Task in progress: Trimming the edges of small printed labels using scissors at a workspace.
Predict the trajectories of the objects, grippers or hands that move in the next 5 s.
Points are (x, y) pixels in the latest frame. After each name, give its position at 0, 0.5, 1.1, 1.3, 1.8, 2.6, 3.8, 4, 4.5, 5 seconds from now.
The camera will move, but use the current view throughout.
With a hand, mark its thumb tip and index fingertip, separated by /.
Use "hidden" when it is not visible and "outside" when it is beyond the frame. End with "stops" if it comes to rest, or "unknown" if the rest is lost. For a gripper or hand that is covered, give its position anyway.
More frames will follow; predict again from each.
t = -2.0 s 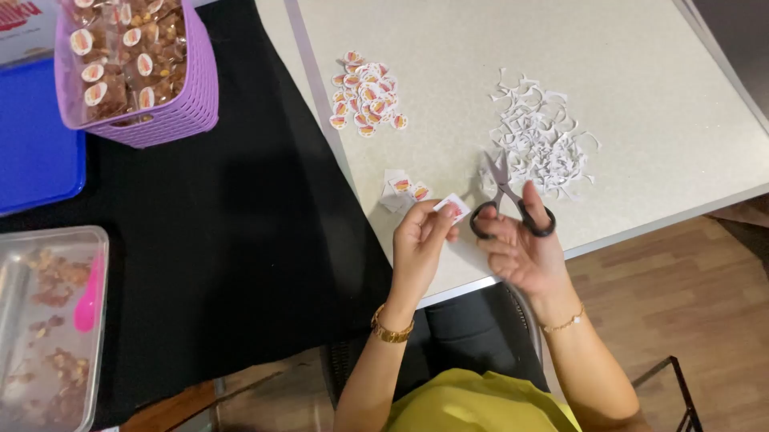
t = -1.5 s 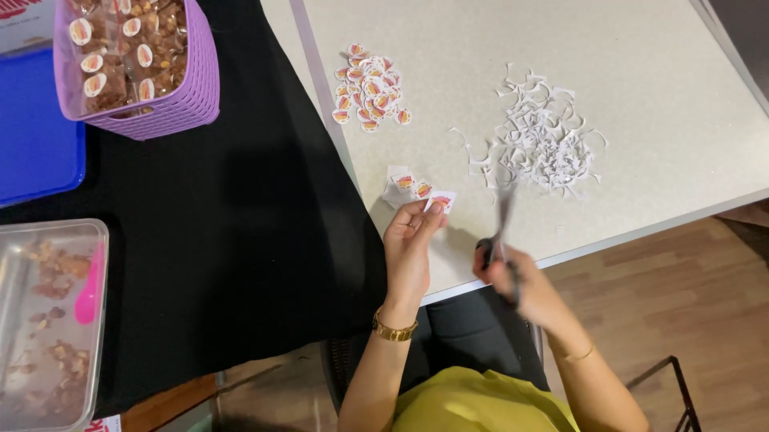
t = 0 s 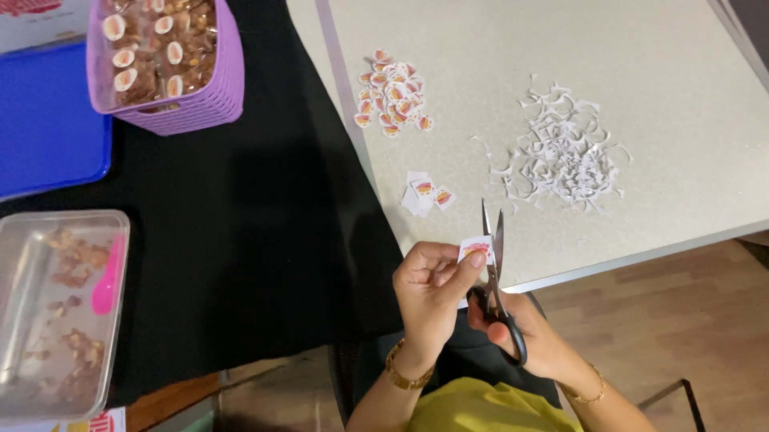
black-handled scissors: (494, 278) (492, 281) (497, 280) (498, 280) (499, 281) (503, 282) (509, 279) (510, 279) (509, 279) (512, 273)
small printed label: (476, 251) (474, 251) (478, 255) (479, 254) (477, 255) (473, 255) (483, 256) (482, 256) (478, 253) (484, 237)
left hand: (478, 258)/(461, 261) (476, 259)/(460, 258) (479, 262)/(467, 257) (480, 261)/(468, 256) (478, 262)/(465, 253) (474, 258)/(469, 249) (477, 254)/(477, 249) (477, 253)/(475, 250) (479, 248)/(480, 242) (485, 248)/(485, 242)
right hand: (504, 328)/(486, 331) (503, 331)/(487, 333) (512, 334)/(494, 330) (513, 333)/(497, 332) (519, 334)/(505, 335) (524, 336)/(518, 339) (529, 336)/(520, 335) (530, 336)/(523, 336) (531, 336)/(529, 337) (521, 325)/(526, 333)

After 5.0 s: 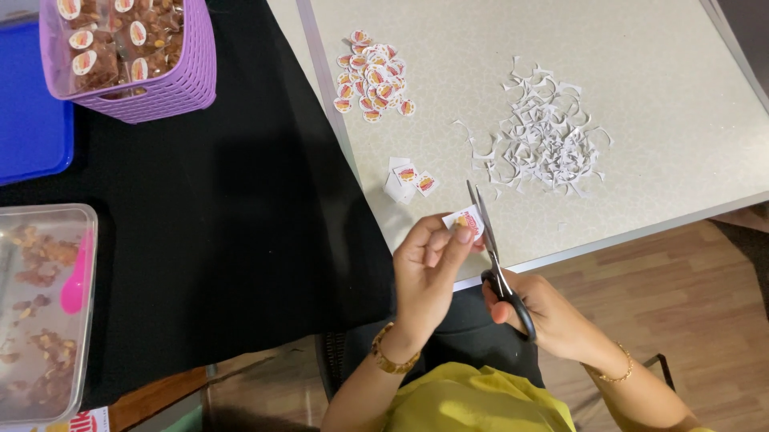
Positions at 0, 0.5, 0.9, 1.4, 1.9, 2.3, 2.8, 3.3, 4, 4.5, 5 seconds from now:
black-handled scissors: (494, 258) (489, 264) (490, 265) (490, 267) (494, 269) (496, 271) (497, 270) (501, 272) (503, 273) (488, 267) (482, 269)
small printed label: (465, 223) (466, 235) (468, 236) (464, 237) (467, 239) (467, 238) (474, 242) (472, 244) (469, 245) (457, 231) (458, 237)
left hand: (466, 234)/(466, 228) (470, 235)/(466, 248) (471, 237)/(468, 248) (468, 235)/(468, 245) (471, 237)/(465, 255) (468, 237)/(466, 246) (476, 240)/(474, 248) (476, 246)/(462, 258) (474, 248)/(464, 253) (463, 247)/(463, 251) (462, 247)/(454, 257)
right hand: (502, 310)/(508, 318) (510, 314)/(488, 319) (511, 315)/(490, 321) (513, 316)/(496, 322) (516, 322)/(501, 326) (520, 323)/(509, 326) (526, 322)/(508, 326) (529, 326)/(513, 327) (534, 326)/(528, 327) (502, 317)/(491, 322) (489, 315)/(481, 321)

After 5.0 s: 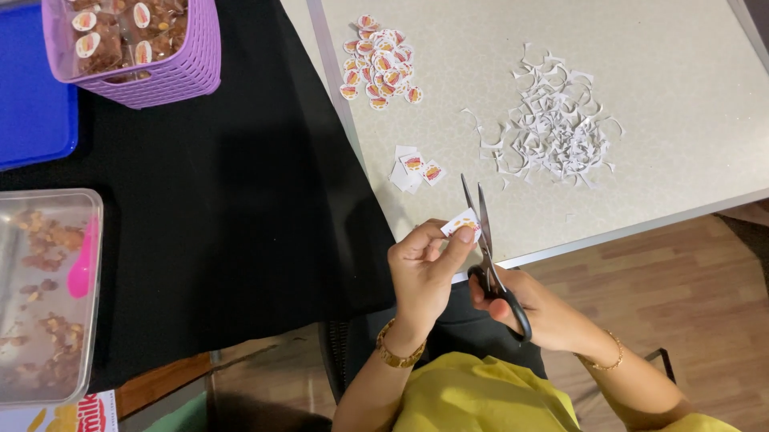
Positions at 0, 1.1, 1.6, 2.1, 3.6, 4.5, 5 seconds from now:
small printed label: (463, 226) (454, 228) (453, 235) (451, 237) (464, 238) (465, 230) (461, 235)
left hand: (466, 236)/(458, 245) (466, 234)/(458, 238) (461, 244)/(453, 248) (459, 248)/(452, 249) (467, 242)/(467, 242) stops
right hand: (493, 303)/(484, 310) (497, 313)/(501, 316) (507, 319)/(516, 321) (503, 321)/(520, 321) (516, 313)/(496, 322) (512, 313)/(507, 322) (512, 317)/(512, 322)

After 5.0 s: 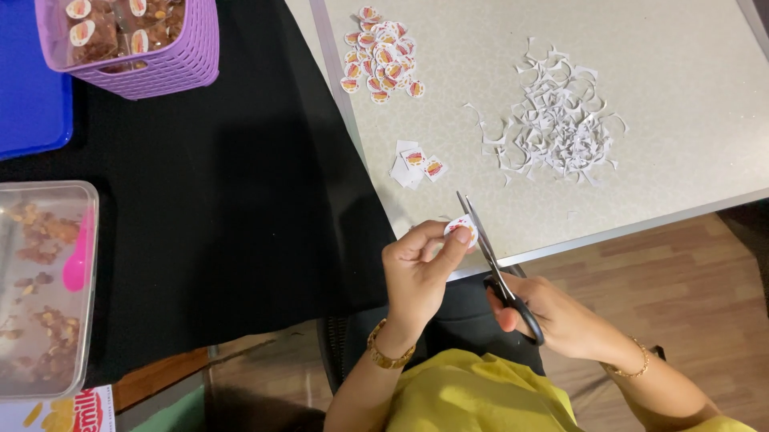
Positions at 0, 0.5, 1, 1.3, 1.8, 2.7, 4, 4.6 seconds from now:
black-handled scissors: (494, 265) (498, 268) (500, 270) (497, 267) (497, 268) (502, 273) (511, 274) (573, 189)
small printed label: (461, 232) (460, 234) (459, 237) (458, 229) (461, 238) (459, 244) (470, 242) (400, 97)
left hand: (466, 235)/(466, 235) (467, 237)/(465, 240) (465, 240)/(464, 243) (464, 236)/(465, 234) (469, 244)/(466, 241) (469, 248)/(463, 256) (480, 248)/(478, 251) (407, 93)/(395, 85)
right hand: (512, 315)/(511, 319) (500, 306)/(519, 324) (510, 306)/(526, 327) (513, 317)/(518, 322) (525, 317)/(519, 323) (517, 310)/(537, 327) (523, 311)/(538, 330) (623, 196)/(581, 235)

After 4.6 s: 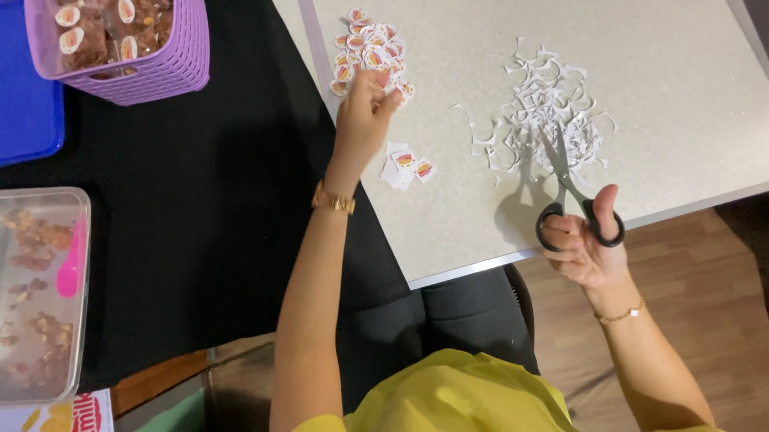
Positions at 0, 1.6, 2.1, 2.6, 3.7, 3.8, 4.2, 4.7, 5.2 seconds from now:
black-handled scissors: (566, 185) (568, 174) (569, 173) (558, 205) (483, 217) (484, 217) (464, 233) (463, 250) (466, 247)
small printed label: (404, 160) (404, 160) (404, 160) hidden (397, 147) (399, 139) (432, 179) (444, 220) (444, 224)
right hand: (616, 191)/(574, 231) (603, 180)/(565, 210) (605, 182)/(569, 213) (522, 235)/(503, 223) (468, 249)/(452, 249) (471, 249)/(452, 248) (469, 296)/(435, 270) (479, 322)/(432, 288) (472, 309)/(443, 297)

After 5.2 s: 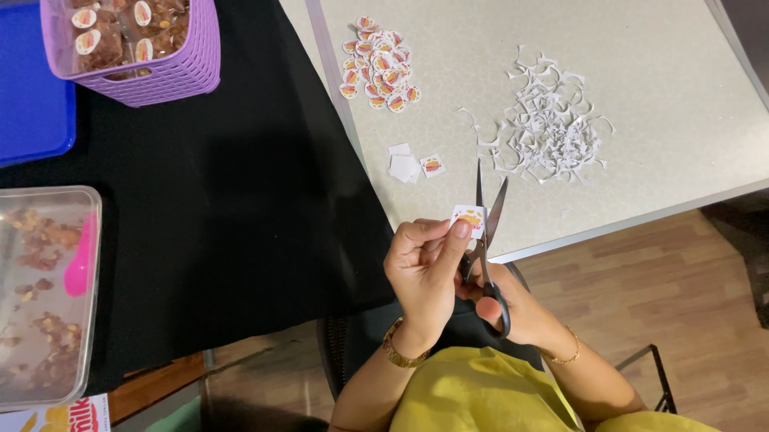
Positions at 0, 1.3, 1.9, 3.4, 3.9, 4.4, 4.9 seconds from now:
black-handled scissors: (483, 246) (482, 255) (487, 261) (526, 254) (535, 249) (534, 255) (542, 246)
small printed label: (469, 221) (458, 222) (460, 226) (496, 220) (514, 222) (508, 228) (518, 215)
left hand: (459, 230)/(447, 232) (465, 227)/(457, 219) (473, 229)/(465, 226) (501, 219)/(496, 217) (522, 222)/(511, 232) (517, 227)/(509, 235) (527, 218)/(517, 224)
right hand: (493, 305)/(459, 295) (488, 306)/(479, 308) (496, 315)/(489, 314) (554, 306)/(532, 311) (579, 303)/(532, 309) (575, 310)/(539, 310) (586, 300)/(544, 306)

